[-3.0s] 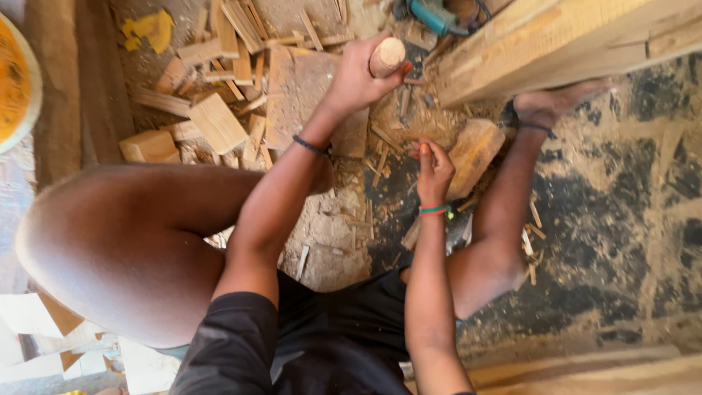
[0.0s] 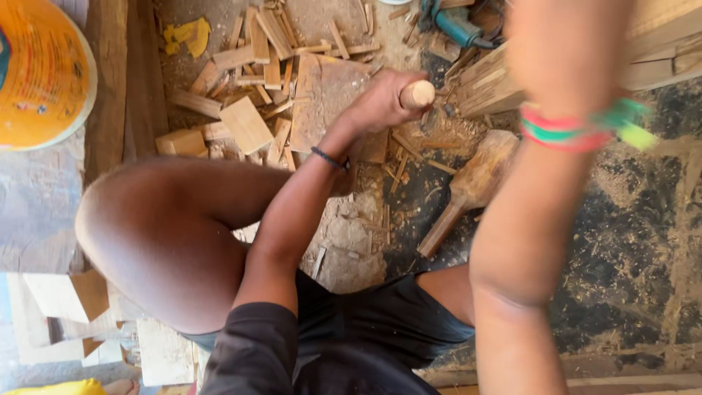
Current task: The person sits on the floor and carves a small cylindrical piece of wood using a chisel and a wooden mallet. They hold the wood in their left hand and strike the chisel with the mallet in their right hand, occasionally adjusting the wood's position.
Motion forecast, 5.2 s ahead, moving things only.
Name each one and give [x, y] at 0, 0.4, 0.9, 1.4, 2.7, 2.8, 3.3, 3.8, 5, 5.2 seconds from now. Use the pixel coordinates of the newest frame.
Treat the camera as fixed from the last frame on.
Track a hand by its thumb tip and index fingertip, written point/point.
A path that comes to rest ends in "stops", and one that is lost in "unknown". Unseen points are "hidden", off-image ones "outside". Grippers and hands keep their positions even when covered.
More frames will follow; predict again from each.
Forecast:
wide chisel with wooden handle: [417, 95] [415, 95] [414, 95] [412, 94] [398, 106] [396, 95] [380, 108] hidden [354, 92] [374, 114]
thin pale wooden peg: hidden hidden hidden hidden hidden hidden hidden hidden [395, 143] [421, 196]
left hand: [429, 110]/[423, 98] [418, 104]/[425, 75] [423, 102]/[416, 86] [422, 103]/[419, 90] [408, 112]/[409, 94] [406, 106]/[402, 93] [398, 115]/[397, 99] [399, 105]/[398, 97] [391, 85]/[375, 87] [416, 117]/[398, 115]

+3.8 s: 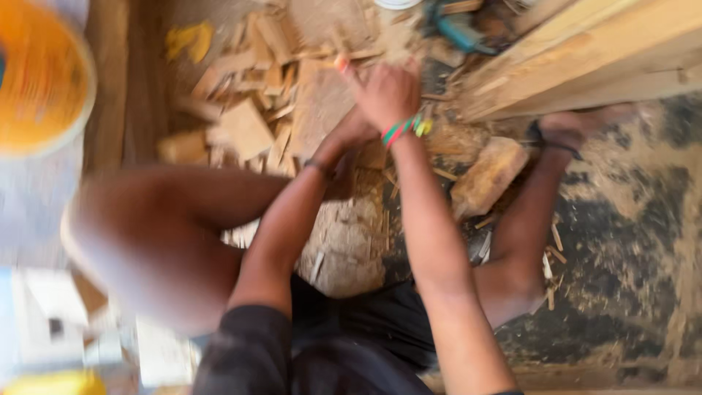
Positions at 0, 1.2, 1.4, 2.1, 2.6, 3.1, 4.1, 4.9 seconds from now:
wide chisel with wooden handle: hidden [346, 97] [364, 117] [436, 231] [468, 238] [435, 206] [392, 163] [469, 96]
thin pale wooden peg: hidden [393, 150] [417, 200] [463, 323] outside outside hidden hidden
left hand: [394, 113]/[393, 105] [380, 90]/[365, 92] [405, 119]/[388, 118] [487, 249]/[460, 244] [526, 272]/[489, 259] unknown
right hand: [342, 68]/[374, 91] [386, 155]/[384, 157] [414, 207]/[407, 198] [451, 334]/[444, 312] outside/[491, 390] outside [521, 277]/[523, 280] [449, 164]/[446, 118]

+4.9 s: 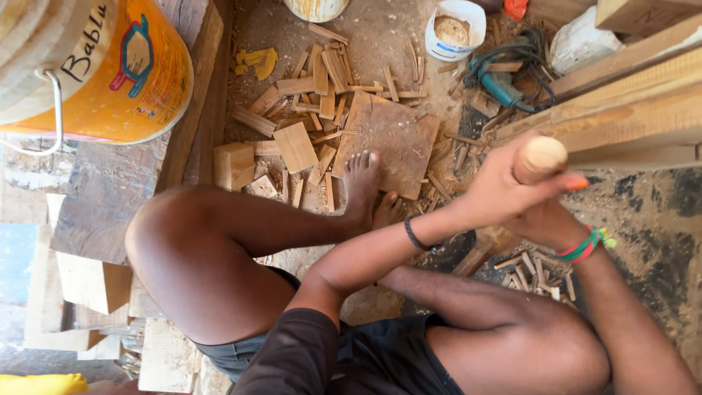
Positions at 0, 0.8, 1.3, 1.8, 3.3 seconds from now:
wide chisel with wooden handle: [535, 163] [526, 182] [460, 210] [532, 194] [288, 106]
short brown wood strip: hidden hidden hidden [391, 151] [372, 170]
left hand: [572, 186]/[557, 165] [341, 46]/[333, 32] [348, 80]/[338, 59] [397, 153]/[394, 140] [305, 95]/[296, 92]
right hand: [496, 218]/[501, 176] [526, 219]/[549, 188] [483, 238]/[489, 206] [540, 228]/[568, 202] [384, 153]/[396, 150]

